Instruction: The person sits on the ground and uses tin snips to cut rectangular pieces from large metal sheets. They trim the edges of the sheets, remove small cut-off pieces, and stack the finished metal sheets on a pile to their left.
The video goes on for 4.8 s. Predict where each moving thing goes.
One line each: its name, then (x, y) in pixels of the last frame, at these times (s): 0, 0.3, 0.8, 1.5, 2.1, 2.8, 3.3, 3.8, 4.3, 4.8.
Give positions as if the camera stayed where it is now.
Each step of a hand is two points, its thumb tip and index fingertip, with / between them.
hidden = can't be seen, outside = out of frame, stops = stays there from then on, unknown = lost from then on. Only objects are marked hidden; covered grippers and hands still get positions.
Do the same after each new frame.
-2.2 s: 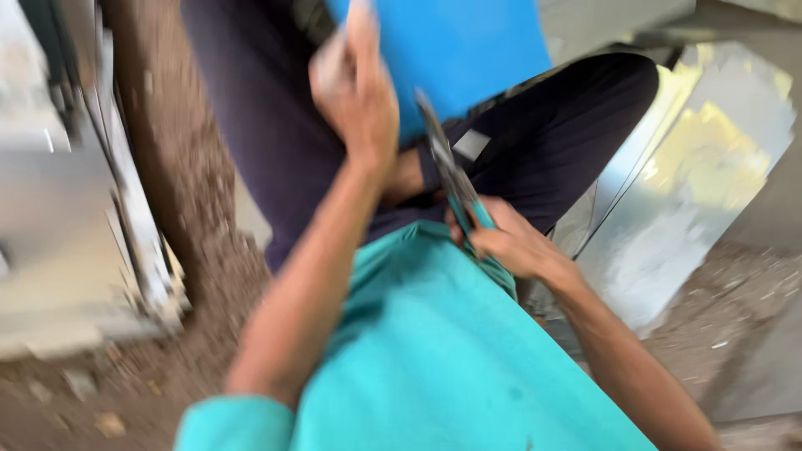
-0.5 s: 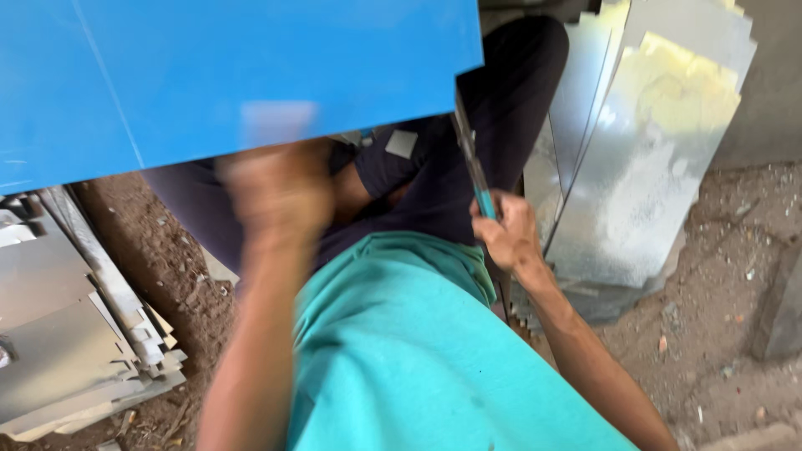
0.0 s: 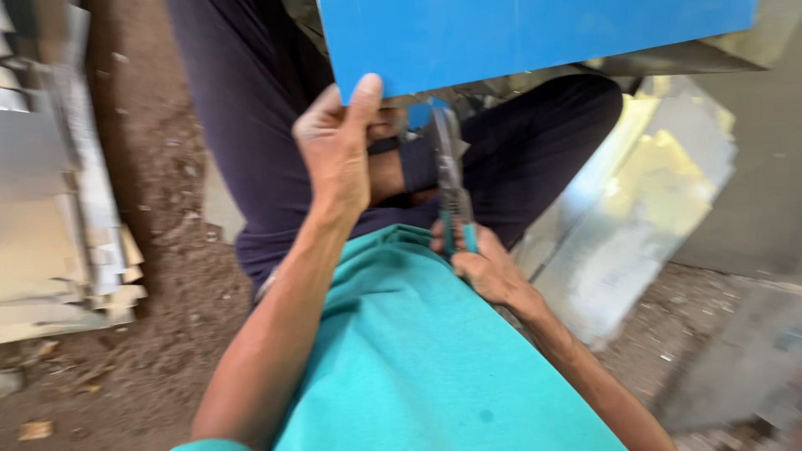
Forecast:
tin snips with teal handles: (451, 185) (428, 172) (425, 171) (518, 197) (519, 183) (497, 192) (446, 184) (439, 167) (471, 187) (516, 198)
half-blue metal sheet: (520, 38) (538, 41) (519, 45) (392, 40) (390, 45) (372, 20) (513, 61) (510, 66) (512, 66) (393, 46)
left hand: (362, 92)/(365, 102) (371, 109)/(370, 102) (365, 91)/(362, 100) (521, 113)/(518, 113) (522, 121)/(518, 117) (349, 58)/(366, 61) (395, 108)/(396, 102) (395, 109)/(395, 104) (416, 44)/(423, 71) (530, 138)/(523, 131)
right hand: (461, 262)/(442, 237) (439, 256)/(412, 216) (431, 242)/(428, 241) (493, 260)/(482, 224) (495, 236)/(488, 235) (498, 252)/(495, 247) (455, 258)/(434, 231) (450, 242)/(433, 221) (484, 253)/(464, 234) (489, 257)/(482, 222)

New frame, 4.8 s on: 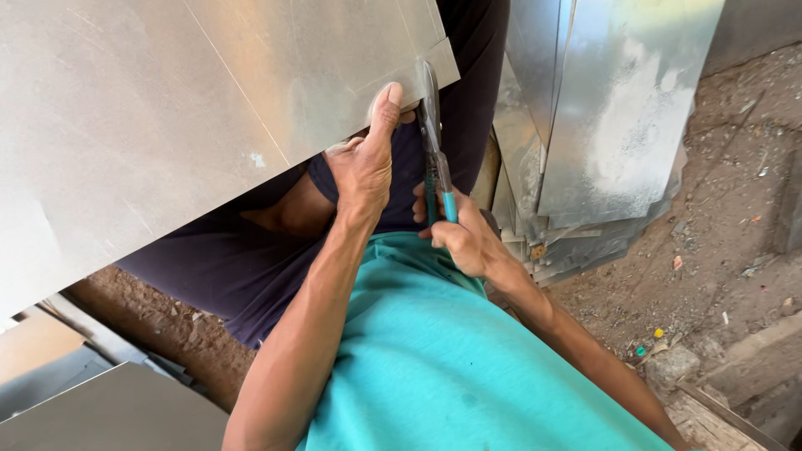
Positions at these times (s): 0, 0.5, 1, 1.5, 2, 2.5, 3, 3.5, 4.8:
tin snips with teal handles: (436, 153) (437, 149) (453, 164) (434, 163) (440, 163) (417, 162) (392, 163) (400, 152) (325, 188)
half-blue metal sheet: (188, 106) (192, 111) (101, 65) outside hidden hidden hidden hidden hidden
grey metal sheet with dark streaks: (113, 416) (113, 416) (113, 416) (113, 416) (113, 416) (113, 416) outside outside (55, 54)
left hand: (398, 96)/(394, 85) (400, 101)/(398, 93) (403, 77)/(373, 73) (240, 133)/(238, 122) outside (154, 353)/(180, 310) outside (180, 206)/(191, 196) (183, 169)/(187, 156)
right hand: (440, 231)/(419, 195) (440, 219)/(432, 216) (465, 222)/(461, 214) (450, 210)/(445, 206) (456, 210)/(451, 208) (436, 210)/(425, 205) (416, 208)/(409, 207) (423, 198)/(415, 199) (376, 260)/(345, 232)

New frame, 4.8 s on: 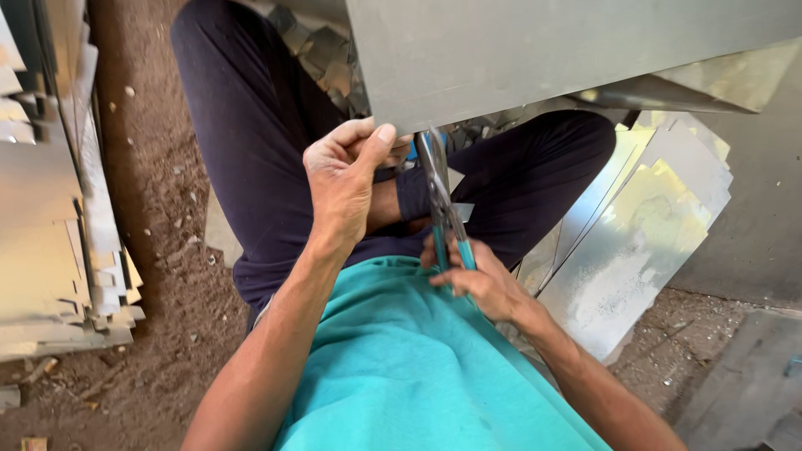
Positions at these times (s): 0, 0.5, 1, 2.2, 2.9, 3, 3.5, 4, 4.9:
tin snips with teal handles: (442, 204) (441, 194) (448, 187) (517, 223) (505, 238) (485, 234) (442, 204) (445, 209) (514, 215)
grey metal sheet with dark streaks: (539, 50) (513, 63) (528, 61) (417, 60) (420, 68) (496, 83) (517, 84) (512, 90) (390, 53)
left hand: (387, 128)/(390, 122) (389, 134)/(393, 127) (382, 7)/(382, 69) (534, 133)/(514, 139) (369, 131)/(379, 132) (380, 140)/(389, 139) (404, 146)/(407, 145) (397, 119)/(400, 136) (522, 147)/(518, 142)
right hand: (453, 278)/(426, 245) (452, 263)/(434, 241) (475, 262)/(458, 248) (526, 275)/(526, 264) (495, 289)/(490, 288) (484, 292)/(476, 283) (454, 277)/(432, 246) (459, 273)/(458, 275) (489, 271)/(483, 233)

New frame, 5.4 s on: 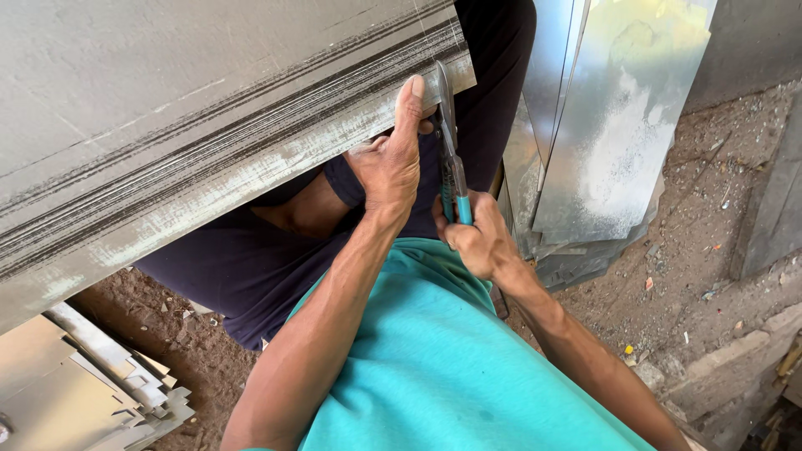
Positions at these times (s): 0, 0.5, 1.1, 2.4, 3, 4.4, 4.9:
tin snips with teal handles: (450, 157) (477, 172) (417, 191) (386, 200) (446, 176) (361, 214) (336, 206)
grey metal sheet with dark streaks: (200, 88) (144, 70) (264, 40) (219, 93) (216, 101) (313, 58) (296, 61)
left hand: (417, 94)/(408, 83) (443, 78)/(420, 59) (166, 202)/(180, 195) (183, 131)/(237, 159) (406, 125)/(405, 117) (251, 188)/(246, 182) (245, 197)/(247, 190)
right hand: (449, 231)/(440, 224) (476, 224)/(470, 215) (432, 249)/(425, 241) (428, 265)/(397, 247) (450, 254)/(429, 215) (399, 290)/(371, 258) (378, 276)/(370, 265)

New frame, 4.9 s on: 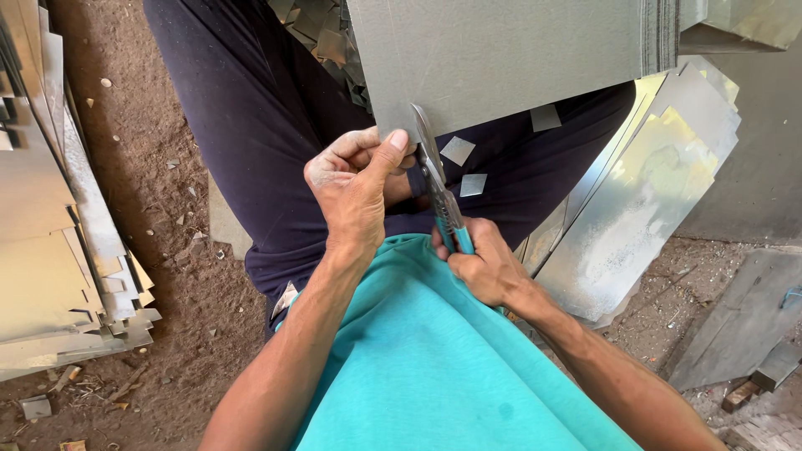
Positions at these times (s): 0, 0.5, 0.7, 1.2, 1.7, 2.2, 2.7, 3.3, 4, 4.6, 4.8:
tin snips with teal handles: (439, 188) (563, 217) (587, 208) (597, 184) (563, 204) (529, 211) (536, 229) (566, 232) (616, 239) stops
grey metal sheet with dark streaks: (508, 53) (471, 30) (388, 29) (364, 37) outside outside hidden hidden hidden hidden hidden
small square metal offcut: (545, 118) (545, 118) (545, 118) (545, 118) (545, 118) (545, 118) (545, 118) (552, 121) (560, 125) hidden hidden
small dark square metal offcut: hidden hidden hidden (548, 126) (503, 130) (440, 195) (440, 195) (443, 180) (446, 165) hidden hidden
heap of small metal scraps: (320, 38) (320, 38) (320, 38) (320, 38) (320, 38) (320, 38) (320, 38) (320, 38) (320, 38) (421, 90) (429, 93)
left hand: (395, 142)/(392, 138) (482, 75)/(456, 132) (532, 123)/(527, 129) (531, 128)/(524, 126) (503, 115)/(484, 116) (408, 122)/(401, 116) outside (739, 292)/outside (439, 194)/(451, 178) (378, 61)/(331, 12) (391, 83)/(368, 61)
right hand: (453, 262)/(442, 252) (509, 274)/(490, 244) (506, 273)/(494, 235) (504, 252)/(492, 229) (509, 250)/(514, 237) (485, 260)/(479, 254) (486, 263)/(478, 257) (493, 260)/(485, 257) (534, 151)/(554, 114) (432, 96)/(444, 75) (407, 100)/(412, 51)

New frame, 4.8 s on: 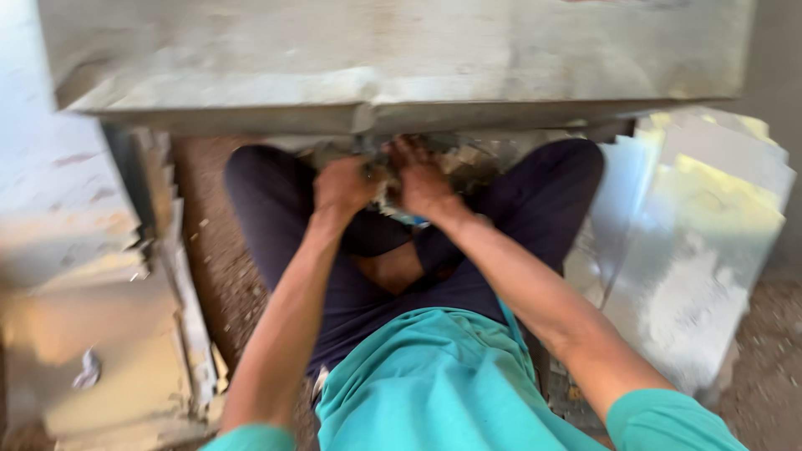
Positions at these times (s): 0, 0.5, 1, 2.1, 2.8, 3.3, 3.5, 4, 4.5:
tin snips with teal handles: (511, 323) (511, 323) (511, 323) (514, 278) (572, 277) (577, 260) (567, 247) (577, 241) hidden
heap of small metal scraps: (395, 182) (397, 163) (396, 165) (394, 165) (364, 139) stops
left hand: (373, 175)/(354, 161) (398, 166)/(376, 123) (411, 212)/(428, 161) (421, 211)/(426, 172) (465, 276)/(475, 270) (478, 214)/(480, 191) (451, 203)/(452, 192) (469, 198)/(466, 179) (487, 232)/(476, 193)
right hand: (385, 187)/(383, 148) (416, 161)/(423, 137) (469, 154)/(483, 153) (490, 278)/(509, 243) (573, 242)/(572, 227) (558, 270)/(559, 254) (553, 291)/(555, 276) (541, 268)/(538, 256) (484, 202)/(474, 191)

